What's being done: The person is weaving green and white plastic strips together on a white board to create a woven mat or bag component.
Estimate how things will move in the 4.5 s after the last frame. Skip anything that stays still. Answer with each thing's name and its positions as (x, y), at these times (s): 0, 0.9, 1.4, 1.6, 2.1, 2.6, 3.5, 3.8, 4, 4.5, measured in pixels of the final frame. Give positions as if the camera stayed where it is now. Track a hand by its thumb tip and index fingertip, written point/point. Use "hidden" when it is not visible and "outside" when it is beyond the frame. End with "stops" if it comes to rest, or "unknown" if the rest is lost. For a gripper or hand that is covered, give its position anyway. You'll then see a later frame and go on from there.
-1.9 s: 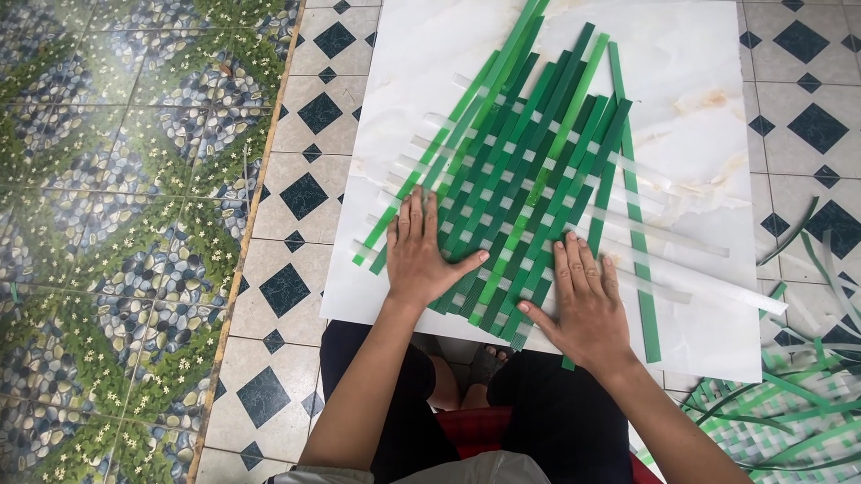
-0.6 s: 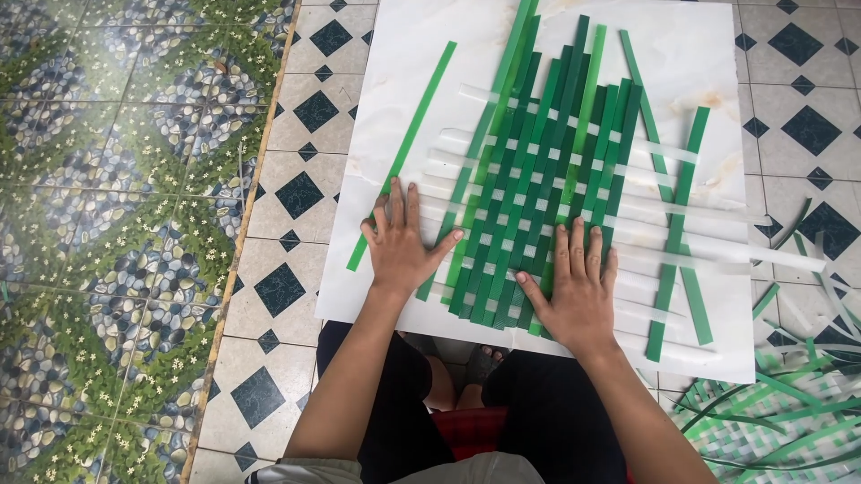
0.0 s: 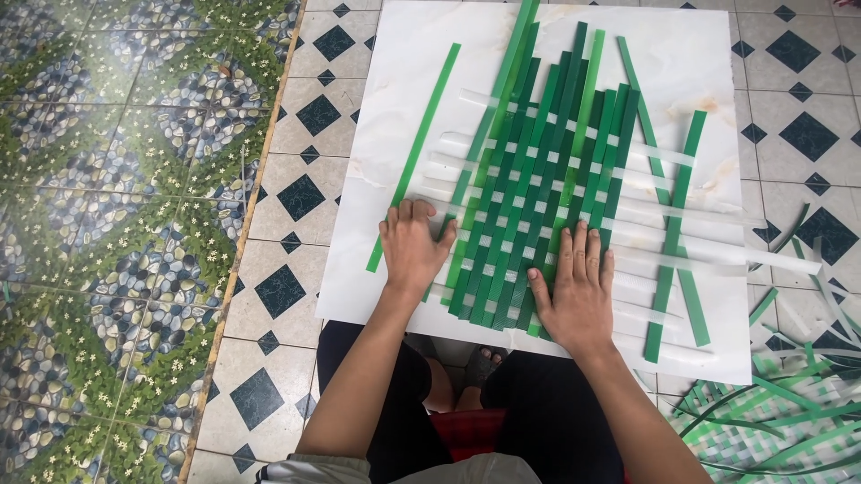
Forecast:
short bright green strip: (414, 157) (395, 154) stops
long green strip: (476, 148) (371, 129) (440, 130) (380, 140) stops
long light green strip: (486, 161) (486, 161) (486, 161) (480, 164) (471, 155) (394, 142) (409, 151) stops
dark green strip: (495, 168) (495, 168) (495, 168) (495, 168) (495, 168) (495, 168) (495, 168) (432, 151) (399, 138) (400, 151)
left hand: (453, 227)/(432, 214) (398, 208)/(384, 189) (397, 212)/(402, 192) (433, 222)/(431, 214) (428, 235)/(418, 215) (373, 218)/(377, 209) (473, 245)/(457, 252) (415, 221)/(410, 226) (377, 204)/(375, 214) (394, 210)/(380, 206)

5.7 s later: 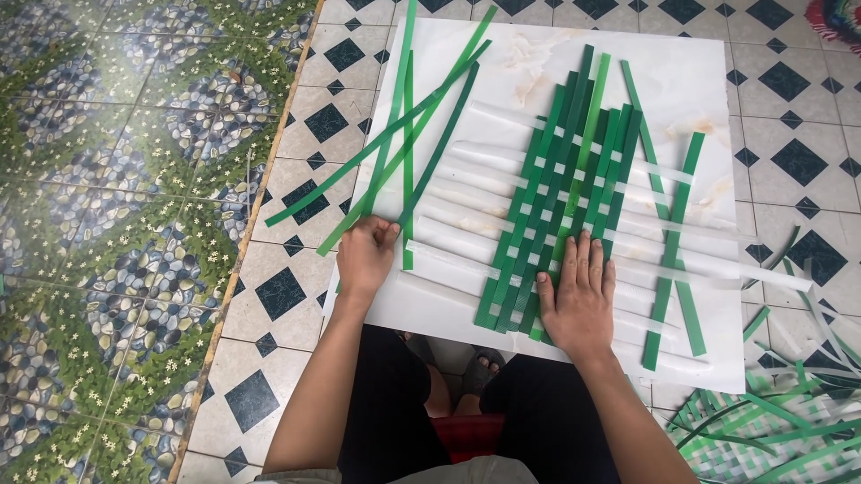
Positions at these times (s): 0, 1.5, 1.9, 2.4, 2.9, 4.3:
long green strip: (391, 128) (422, 143) (418, 157) stops
long light green strip: (413, 137) (438, 140) (429, 153) hidden hidden hidden
dark green strip: (383, 137) (427, 151) (423, 163) hidden hidden hidden
green strip: (518, 204) (518, 204) (518, 204) (518, 204) (533, 212) (451, 189)
left hand: (394, 226)/(392, 234) (424, 187)/(402, 162) (421, 185)/(403, 169) (477, 240)/(477, 227) (521, 265)/(503, 268) (554, 276)/(535, 276)
right hand: (539, 275)/(570, 241) (541, 276)/(571, 242) (546, 274)/(575, 239) (564, 276)/(591, 240) (565, 289)/(599, 247) (581, 289)/(608, 248)

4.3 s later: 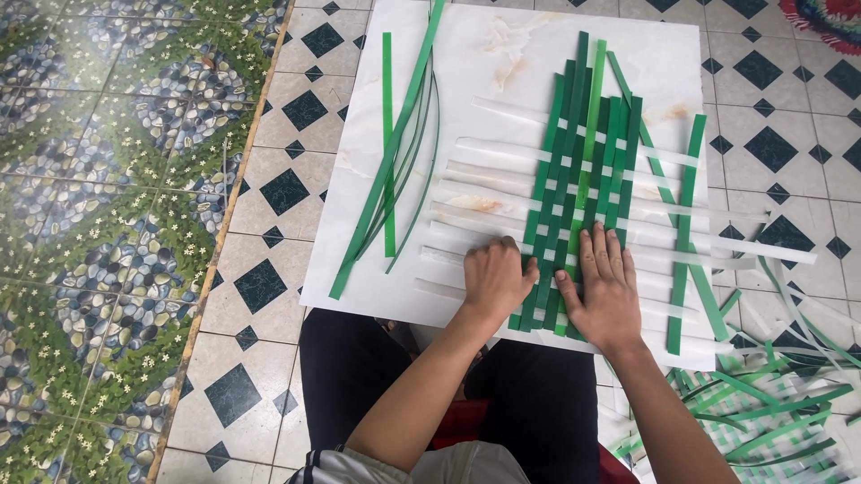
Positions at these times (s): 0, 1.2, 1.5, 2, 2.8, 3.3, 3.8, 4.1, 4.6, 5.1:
dark green strip: (537, 202) (444, 163) (438, 152) (438, 158) (438, 158) hidden hidden hidden hidden hidden
curved dark green strip: (550, 196) (550, 196) (550, 196) (549, 195) (473, 166) (430, 133) (427, 137) (439, 145) stops
left hand: (531, 260)/(513, 261) (422, 241)/(415, 247) (425, 229)/(422, 223) (545, 254)/(521, 248) (441, 234)/(431, 232) (404, 196)/(406, 212) (399, 202)/(390, 208) (447, 215)/(437, 207) (592, 306)/(575, 246) (590, 308)/(580, 247)

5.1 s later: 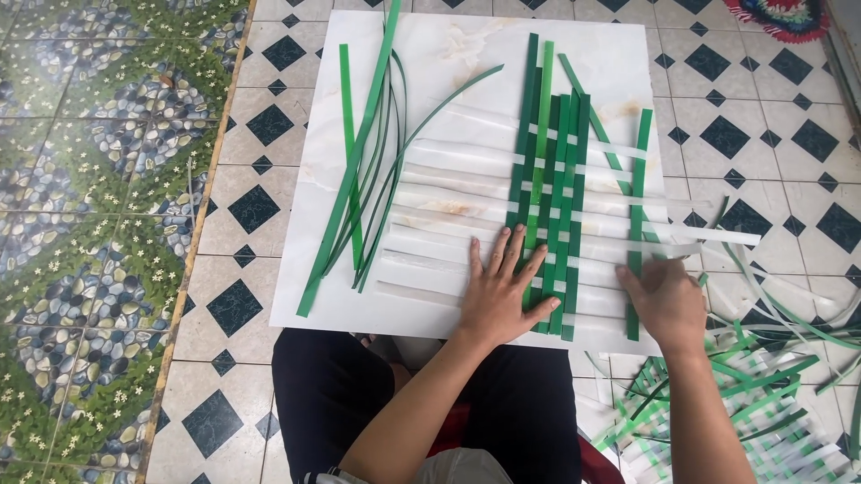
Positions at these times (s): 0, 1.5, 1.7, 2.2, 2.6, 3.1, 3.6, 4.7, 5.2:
woven green and white mat: (546, 208) (545, 203) (548, 210) (575, 213) (578, 211) (581, 218) stops
long green strip: (357, 157) (357, 157) (357, 157) (357, 157) (357, 157) (357, 157) (353, 148) (383, 140) (369, 146)
curved dark green strip: (402, 152) (402, 152) (402, 152) (402, 152) (402, 152) (402, 152) (402, 152) (421, 161) (401, 146)
long green strip: (631, 198) (441, 145) (379, 151) (420, 147) (414, 150) (414, 150) (414, 150) (428, 128) (410, 128)
short dark green strip: (636, 223) (489, 177) (435, 165) (410, 186) (352, 183) (352, 183) (321, 186) (373, 165) (369, 163)
left hand: (560, 303)/(547, 244) (545, 302)/(535, 271) (559, 307)/(550, 259) (596, 315)/(580, 259) (595, 313)/(582, 259) (506, 274)/(518, 254) (352, 197)/(318, 191) (416, 204)/(372, 164) (405, 202)/(358, 162)
right hand: (624, 270)/(654, 272) (494, 247)/(494, 231) (424, 216)/(425, 213) (408, 224)/(421, 211) (416, 237)/(433, 221) (537, 241)/(538, 224) (522, 275)/(545, 237) (533, 275)/(552, 236) (524, 276)/(543, 238)

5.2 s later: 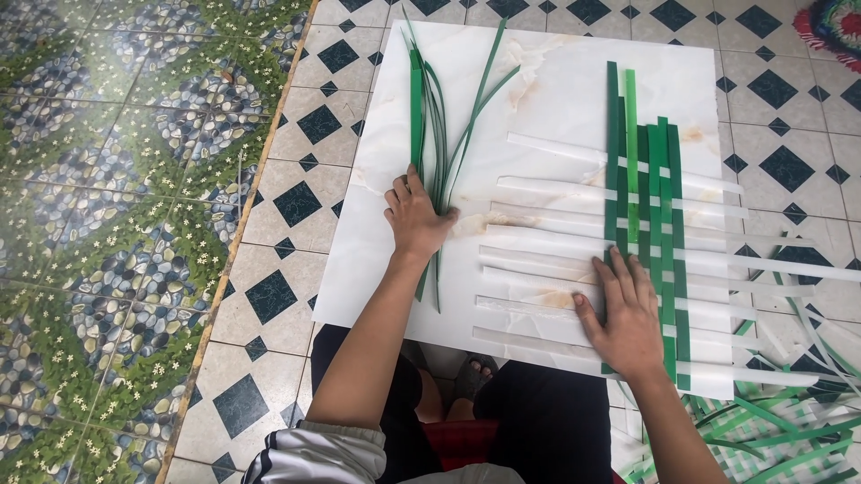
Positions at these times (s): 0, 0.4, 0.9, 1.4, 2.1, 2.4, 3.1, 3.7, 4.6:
woven green and white mat: (646, 247) (646, 247) (646, 247) (640, 251) (636, 252) (626, 251) stops
short dark green strip: (679, 250) (679, 250) (679, 250) (679, 259) (724, 275) (727, 275) (819, 329) (547, 200) hidden
left hand: (451, 212)/(409, 170) (466, 217)/(403, 170) (552, 280)/(544, 232) (581, 321)/(568, 263) (579, 321)/(570, 264) (579, 320)/(568, 263) (581, 315)/(570, 256) (571, 317)/(566, 267) (577, 320)/(565, 264)
right hand: (568, 299)/(590, 262) (559, 304)/(582, 269) (576, 295)/(592, 263) (630, 308)/(659, 274) (687, 314)/(702, 278) (712, 308)/(745, 296) (823, 336)/(801, 331) (573, 218)/(563, 218) (675, 303)/(686, 304)

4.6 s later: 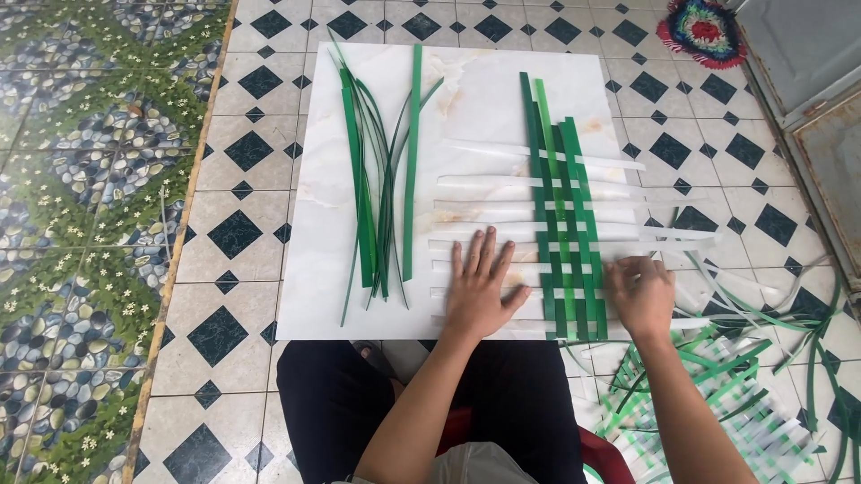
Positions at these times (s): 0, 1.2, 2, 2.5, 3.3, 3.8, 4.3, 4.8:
green strip: (591, 226) (780, 271) (388, 195) hidden hidden hidden hidden hidden
green strip: (580, 229) (580, 229) (580, 229) (580, 227) (622, 221) (785, 283) (430, 169) (345, 193)
right hand: (607, 262)/(615, 262) (767, 270)/(774, 270) (388, 230)/(394, 227) (588, 248)/(603, 252) (642, 257)/(658, 269) (756, 296)/(751, 293) (437, 237)/(436, 226) (340, 239)/(344, 234)

